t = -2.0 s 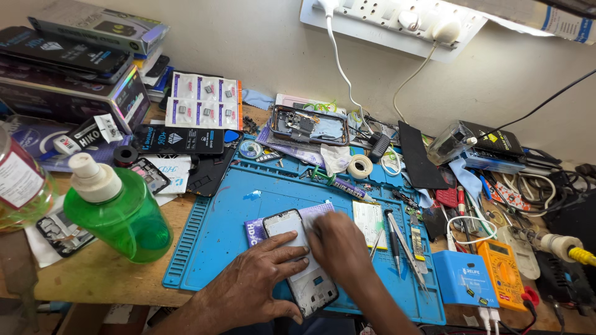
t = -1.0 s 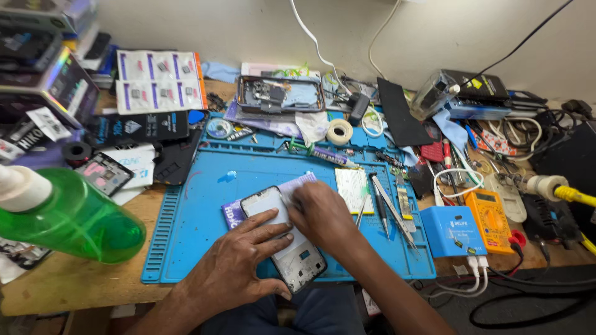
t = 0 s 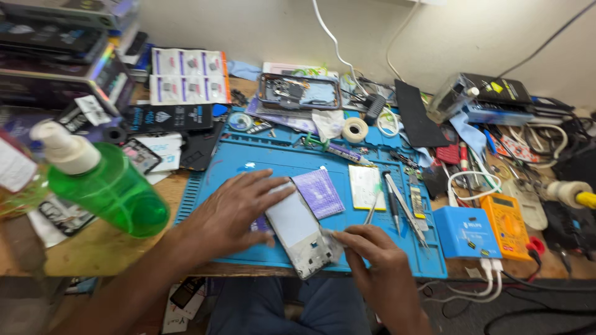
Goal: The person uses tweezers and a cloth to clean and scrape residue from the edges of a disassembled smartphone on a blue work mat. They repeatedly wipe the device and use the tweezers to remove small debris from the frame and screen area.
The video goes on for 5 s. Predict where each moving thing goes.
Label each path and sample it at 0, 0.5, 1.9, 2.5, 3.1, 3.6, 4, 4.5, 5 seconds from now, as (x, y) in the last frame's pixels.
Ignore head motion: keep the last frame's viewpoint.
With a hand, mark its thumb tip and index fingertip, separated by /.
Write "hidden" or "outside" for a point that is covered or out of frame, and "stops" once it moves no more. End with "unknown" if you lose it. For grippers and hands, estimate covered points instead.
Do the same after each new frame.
disassembled smartphone frame: (298, 229) (291, 221) (311, 215) (312, 214) (320, 229) (275, 197) (293, 209) (296, 208) (291, 209)
crumpled grey-white cleaning cloth: (331, 244) hidden (293, 214) (288, 196) (342, 246) (378, 250) (358, 217) (315, 206) (312, 187)
flat purple packet: (296, 203) (296, 203) (297, 203) (292, 203) (294, 204) (283, 208) (300, 212) stops
left hand: (271, 247)/(290, 189) (267, 231)/(281, 170) (279, 209)/(314, 161) (276, 214)/(319, 173) (284, 234)/(330, 190) (264, 225)/(262, 168) (286, 238)/(293, 194) (292, 235)/(298, 200) (291, 235)/(298, 200)
right hand: (343, 254)/(335, 235) (269, 275)/(281, 211) (283, 286)/(303, 226) (268, 259)/(287, 205) (324, 306)/(352, 262) (395, 262)/(400, 245) (369, 230)/(367, 212) (294, 253)/(321, 200) (280, 260)/(320, 199)

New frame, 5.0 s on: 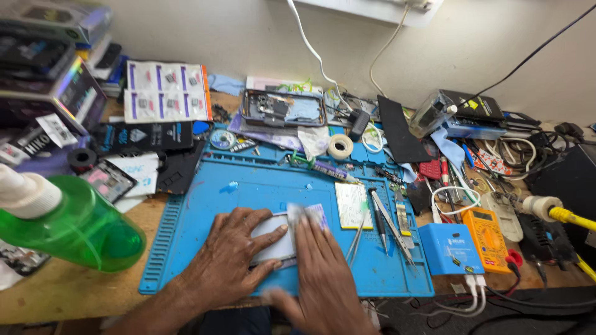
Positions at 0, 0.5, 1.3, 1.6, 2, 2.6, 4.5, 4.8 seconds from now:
disassembled smartphone frame: (277, 239) (282, 239) (280, 235) (274, 240) (276, 240) (281, 243) (289, 236) (289, 240)
crumpled grey-white cleaning cloth: (299, 215) (302, 236) (237, 246) (305, 243) (231, 251) (359, 237) (376, 219) (376, 219)
long steel tweezers: (392, 226) (392, 226) (392, 226) (392, 226) (392, 226) (392, 226) hidden (353, 268)
left hand: (277, 268)/(284, 229) (278, 265)/(285, 227) (237, 271)/(244, 218) (237, 279)/(237, 219) (231, 282)/(236, 218) (242, 289)/(236, 215) (299, 303)/(293, 270) (260, 287)/(235, 205)
right hand: (266, 296)/(307, 227) (275, 318)/(310, 244) outside/(261, 254) (303, 314)/(309, 248) (256, 294)/(234, 264) (371, 241)/(374, 226) (354, 279)/(351, 263) (350, 270)/(347, 257)

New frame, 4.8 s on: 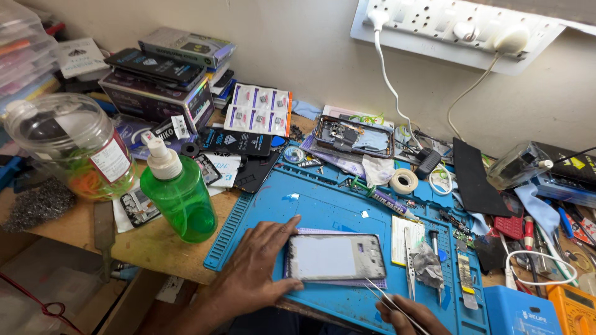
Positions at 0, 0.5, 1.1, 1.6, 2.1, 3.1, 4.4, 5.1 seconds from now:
disassembled smartphone frame: (336, 257) (347, 264) (348, 263) (348, 265) (346, 265) (346, 266) (330, 280) (331, 277)
long steel tweezers: (396, 306) (339, 268) (334, 261) (336, 263) (341, 262) (336, 256) (355, 240) (354, 232)
left hand: (303, 291)/(297, 212) (307, 298)/(288, 211) (308, 297)/(288, 208) (308, 299)/(291, 210) (305, 297)/(289, 209) (304, 297)/(286, 208) (304, 300)/(318, 278) (304, 298)/(322, 276)
right hand: (392, 310)/(391, 297) (325, 259)/(325, 246) (324, 262)/(324, 249) (325, 261)/(324, 248) (328, 259)/(328, 246) (324, 255)/(324, 244) (335, 245)/(332, 235) (330, 244)/(328, 234)

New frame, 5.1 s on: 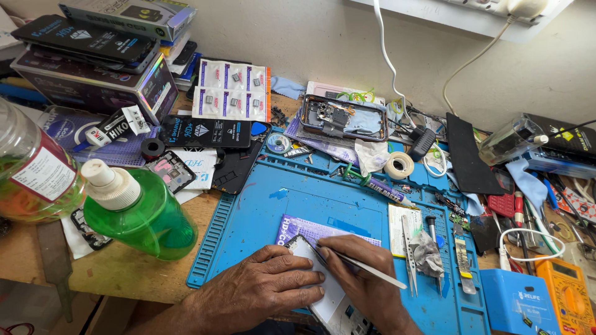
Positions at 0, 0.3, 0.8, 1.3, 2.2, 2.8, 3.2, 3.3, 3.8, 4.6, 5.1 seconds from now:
long steel tweezers: (363, 267) (355, 268) (360, 264) (360, 259) (350, 290) (352, 288) (356, 283) (356, 281) (356, 283) (357, 292) (360, 285)
left hand: (299, 319)/(317, 293) (298, 311)/(318, 292) (295, 306)/(317, 291) (296, 306)/(317, 291) (296, 309)/(317, 290) (296, 313)/(316, 290) (295, 305)/(317, 289) (295, 305)/(316, 290) (294, 316)/(315, 292) stops
right hand: (323, 252)/(320, 240) (322, 257)/(319, 243) (324, 254)/(323, 244) (325, 252)/(322, 242) (325, 274)/(316, 250) (326, 273)/(317, 251) (330, 269)/(322, 249) (330, 268)/(322, 248) (331, 270)/(322, 249) (328, 276)/(322, 253) (333, 272)/(326, 252)

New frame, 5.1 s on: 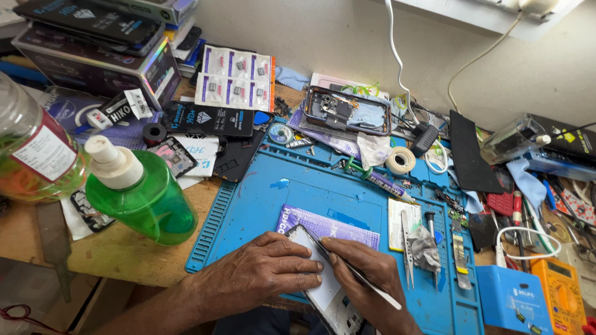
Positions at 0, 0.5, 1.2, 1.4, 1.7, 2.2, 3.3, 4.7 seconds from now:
long steel tweezers: (360, 276) (378, 306) (353, 285) (354, 279) (354, 278) (348, 280) (340, 288) (346, 305)
left hand: (296, 305)/(317, 282) (298, 311)/(319, 284) (301, 306)/(321, 284) (299, 302)/(321, 283) (298, 300)/(320, 283) (295, 303)/(314, 288) (291, 299)/(310, 286) (288, 276)/(300, 239)
right hand: (334, 263)/(328, 243) (341, 274)/(332, 254) (332, 266)/(325, 245) (331, 266)/(326, 244) (330, 260)/(323, 241) (321, 265)/(313, 241) (313, 264)/(308, 245) (335, 312)/(341, 290)

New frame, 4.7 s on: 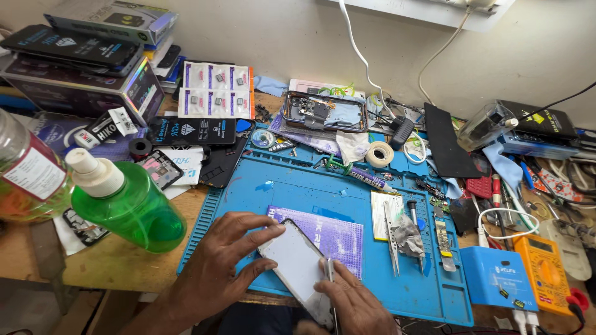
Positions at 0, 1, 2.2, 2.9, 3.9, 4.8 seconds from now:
disassembled smartphone frame: (300, 270) (331, 256) (321, 247) (323, 250) (324, 239) (282, 257)
long steel tweezers: (332, 292) (397, 272) (406, 270) (413, 272) (432, 294) (404, 284)
left hand: (271, 267)/(279, 230) (290, 238)/(298, 217) (274, 223)/(279, 225) (285, 248)/(287, 215) (250, 247)/(258, 210) (325, 248)/(327, 222)
right hand: (322, 300)/(326, 278) (378, 255)/(369, 245) (379, 254)/(377, 240) (385, 255)/(385, 243) (398, 273)/(407, 263) (416, 274)/(385, 243)

